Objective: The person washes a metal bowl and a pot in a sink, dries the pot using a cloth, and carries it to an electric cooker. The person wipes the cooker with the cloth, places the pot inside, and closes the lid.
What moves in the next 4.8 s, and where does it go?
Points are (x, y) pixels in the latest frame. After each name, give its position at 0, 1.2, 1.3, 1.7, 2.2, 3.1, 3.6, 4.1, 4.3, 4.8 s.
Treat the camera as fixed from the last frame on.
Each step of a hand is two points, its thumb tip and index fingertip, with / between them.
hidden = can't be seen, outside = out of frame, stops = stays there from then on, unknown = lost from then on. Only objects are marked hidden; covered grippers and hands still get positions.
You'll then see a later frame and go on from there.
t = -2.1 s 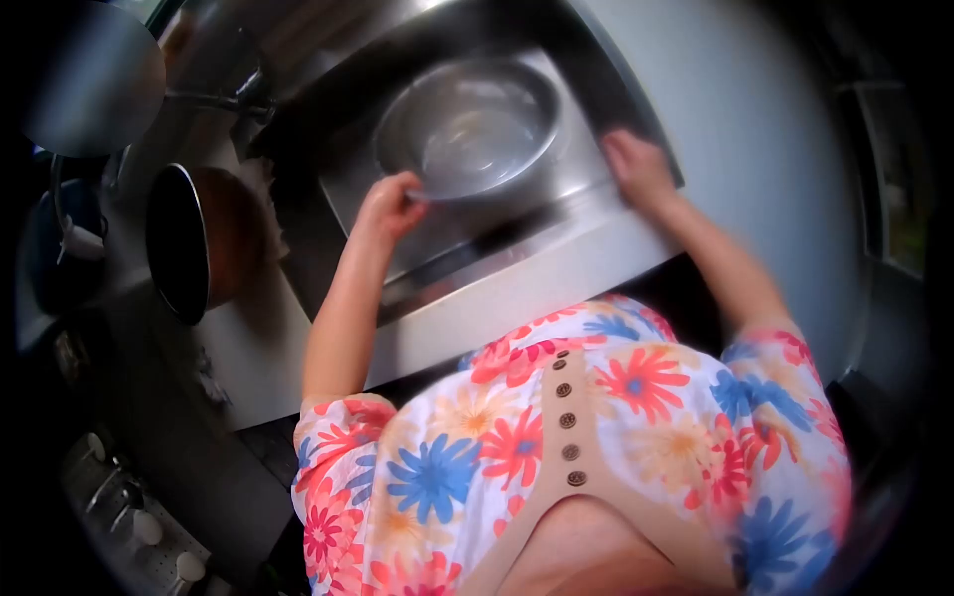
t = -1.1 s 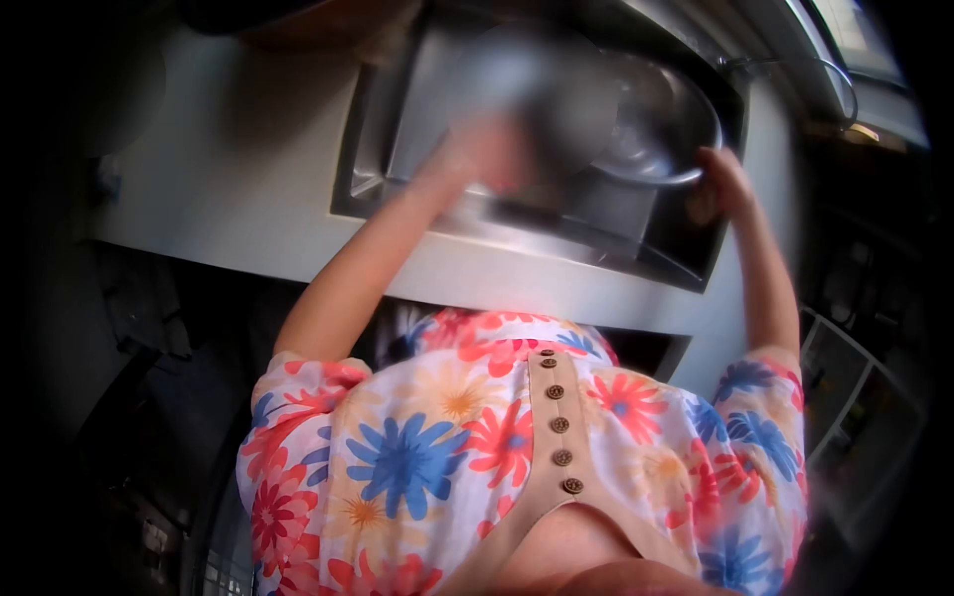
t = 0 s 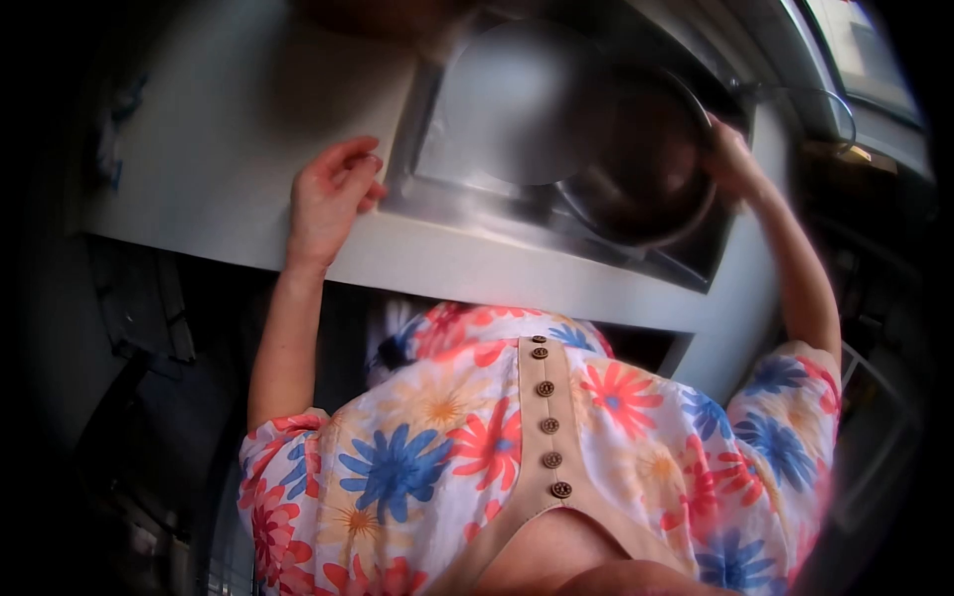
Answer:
stainless steel bowl: (635, 158) (733, 188) (738, 197) (734, 212) (753, 218) (759, 214) (755, 211) (749, 205) (752, 205) (744, 211)
beige dishcloth: (729, 198) (764, 302) (759, 312) (747, 324) (748, 334) (752, 336) (753, 333) (747, 327) (744, 329) (744, 342)
left hand: (371, 161)/(375, 145) (490, 175)/(491, 177) (494, 181)/(493, 182) (538, 168)/(541, 170) (611, 226)/(626, 210) (632, 193)/(652, 163) (591, 137)/(596, 99) (551, 111)/(556, 72) (548, 103)/(553, 68) (543, 125)/(544, 109)
right hand: (697, 147)/(690, 116) (782, 258)/(780, 250) (781, 268)/(779, 265) (769, 284)/(769, 287) (772, 294)/(772, 292) (767, 297)/(769, 293) (772, 292)/(772, 286) (769, 285)/(769, 282) (767, 288)/(768, 286) (775, 298)/(772, 298)

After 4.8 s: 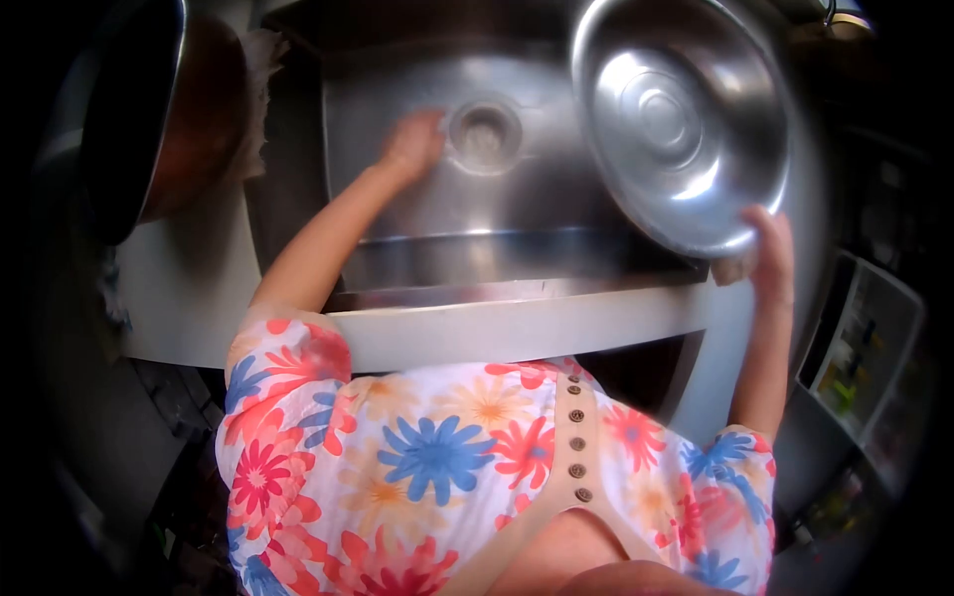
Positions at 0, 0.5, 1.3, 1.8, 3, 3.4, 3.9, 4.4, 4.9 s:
stainless steel bowl: (680, 125) (586, 140) (555, 140) (555, 140) (555, 140) (555, 140) (555, 140) (555, 140) (544, 148)
beige dishcloth: (730, 270) (667, 253) (680, 253) (294, 220) (173, 140) (223, 108) (110, 124) (128, 81) (343, 171)
left hand: (444, 136)/(441, 121) (418, 218)/(413, 207) (352, 277)/(357, 260) (282, 241)/(294, 203) (82, 173)/(76, 137) (78, 171)/(75, 137) (77, 163)/(77, 130) (81, 135)/(135, 29) (337, 137)/(332, 123)
right hand: (749, 206)/(747, 208) (666, 197)/(660, 187) (676, 190)/(678, 191) (286, 167)/(305, 159) (163, 170)/(167, 160) (211, 121)/(225, 113) (104, 84)/(101, 88) outside (578, 167)/(600, 141)

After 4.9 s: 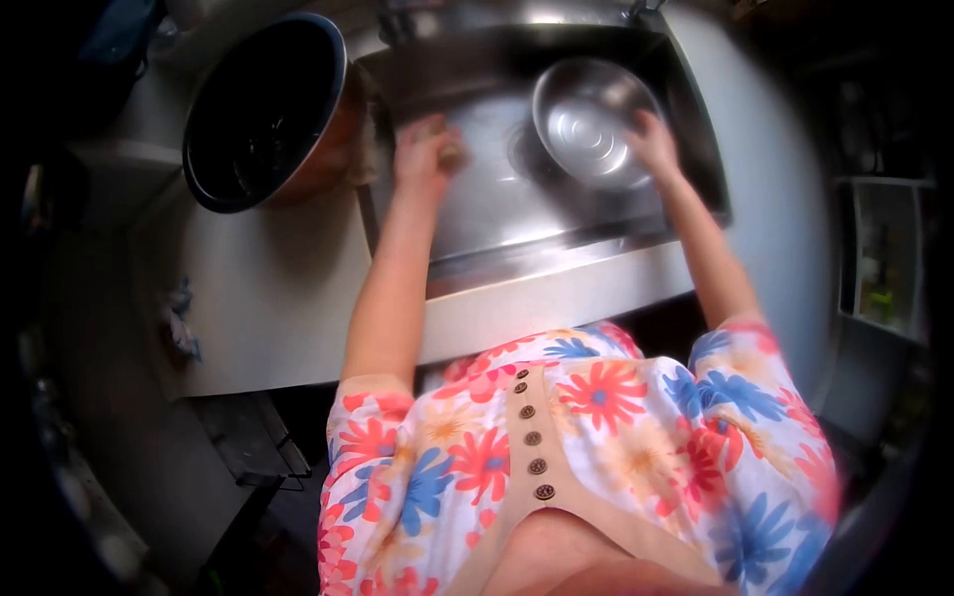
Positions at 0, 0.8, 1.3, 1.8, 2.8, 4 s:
stainless steel bowl: (598, 124) (637, 88) (744, 109) (754, 84) stops
copper-colored pot with black interior: (273, 115) (273, 115) (273, 115) (273, 115) (335, 92) (430, 88)
beige dishcloth: (452, 155) (445, 172) (440, 183) (217, 172) (207, 91) (385, 15)
left hand: (444, 128)/(437, 118) (475, 152)/(468, 162) (441, 134)/(446, 162) (192, 123)/(189, 103) (238, 78)/(228, 46) (402, 17)/outside
right hand: (627, 132)/(637, 111) (709, 126)/(709, 112) (759, 169)/(759, 171) (554, 115)/(545, 121) (420, 134)/(414, 143) (446, 173)/(438, 180)

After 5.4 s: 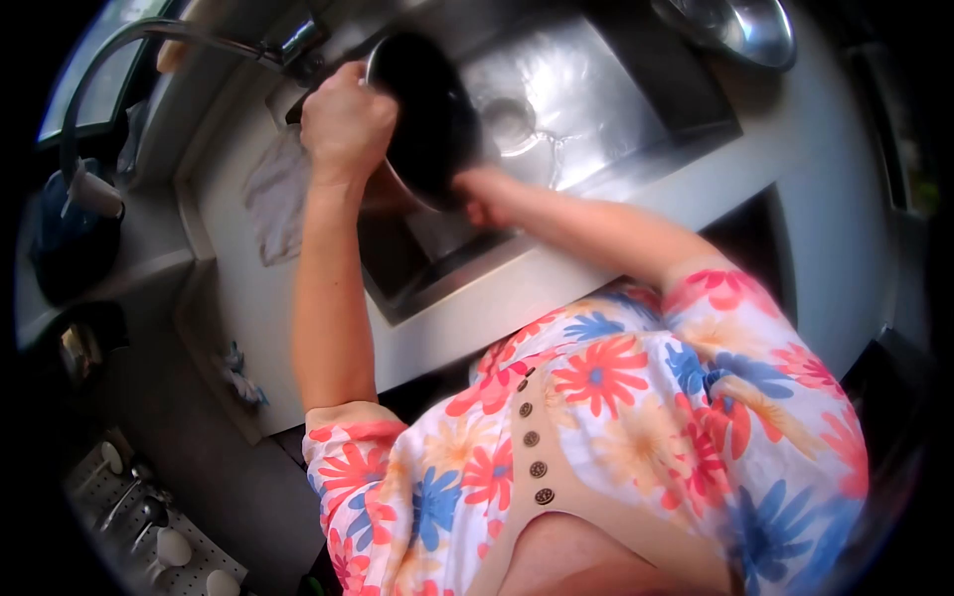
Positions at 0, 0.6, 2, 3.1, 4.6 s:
copper-colored pot with black interior: (417, 122) (434, 96) (333, 203) (229, 231) (244, 246)
beige dishcloth: hidden hidden (273, 313) (224, 331) (214, 348)
left hand: (376, 95)/(363, 66) (492, 80)/(486, 71) (258, 259)/(231, 219) (191, 312)/(187, 292) (197, 327)/(198, 313)
right hand: (454, 185)/(459, 189) (466, 164)/(467, 169) (445, 222)/(444, 230) (294, 213)/(309, 218) (564, 179)/(560, 183)

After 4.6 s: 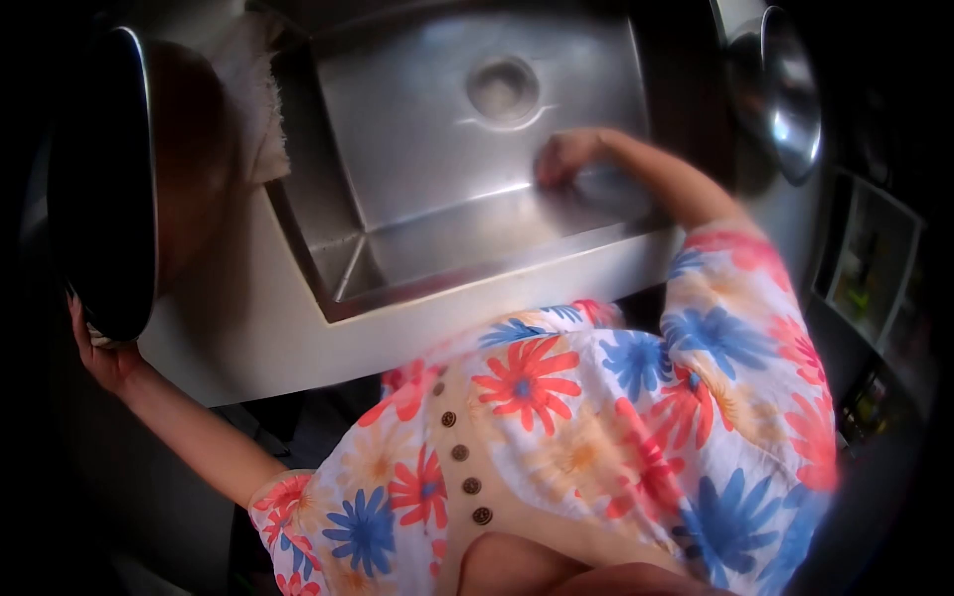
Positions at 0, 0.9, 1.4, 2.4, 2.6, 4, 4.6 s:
copper-colored pot with black interior: (142, 179) (134, 171) (137, 184) (137, 200) (141, 196) (151, 183) (151, 183)
beige dishcloth: (101, 337) (103, 342) (102, 347) (104, 355) (102, 354) (408, 175) (349, 232)
left hand: (79, 309)/(79, 284) (78, 314)/(78, 284) (79, 315)/(78, 285) (79, 322)/(78, 293) (78, 322)/(78, 293) (376, 165)/(378, 122) (376, 237)/(362, 201)
right hand: (552, 181)/(541, 180) (508, 91)/(501, 92) (544, 58)/(533, 66) (530, 25)/(515, 27) (511, 88)/(500, 98) (412, 201)/(404, 175) (431, 200)/(428, 198)

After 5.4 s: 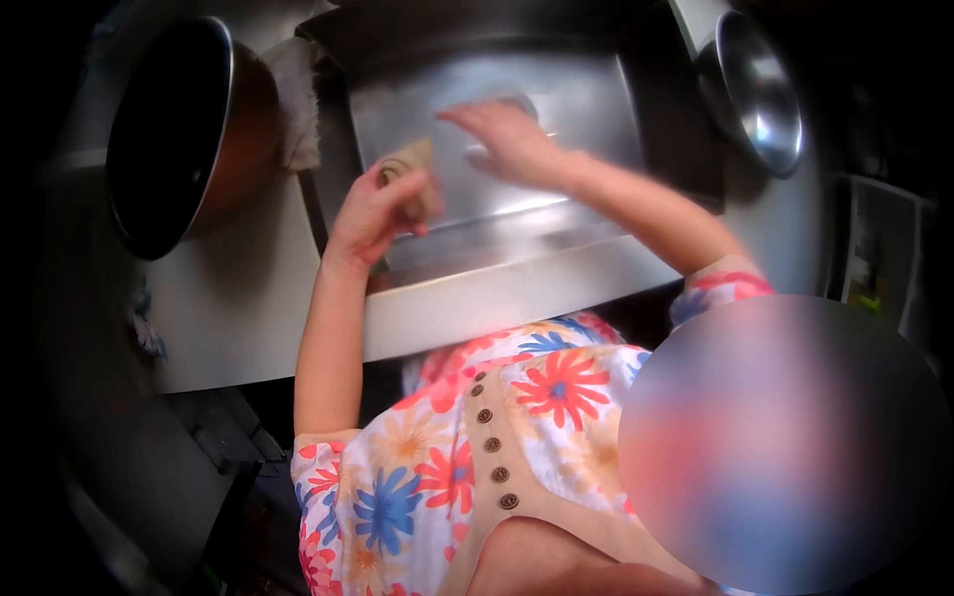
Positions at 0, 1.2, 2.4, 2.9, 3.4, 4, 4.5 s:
beige dishcloth: (408, 176) hidden (426, 102) (432, 122) (494, 121) (489, 137) (503, 165)
left hand: (425, 180)/(424, 164) (438, 123)/(439, 118) (376, 79)/(393, 65) (434, 101)/(441, 66) (421, 110)/(431, 80) (529, 147)/(531, 131) (489, 204)/(498, 175)
right hand: (471, 151)/(445, 118) (433, 110)/(418, 88) (479, 127)/(487, 124) (535, 95)/(517, 99) (596, 85)/(576, 83) (495, 252)/(474, 223) (588, 104)/(575, 106)

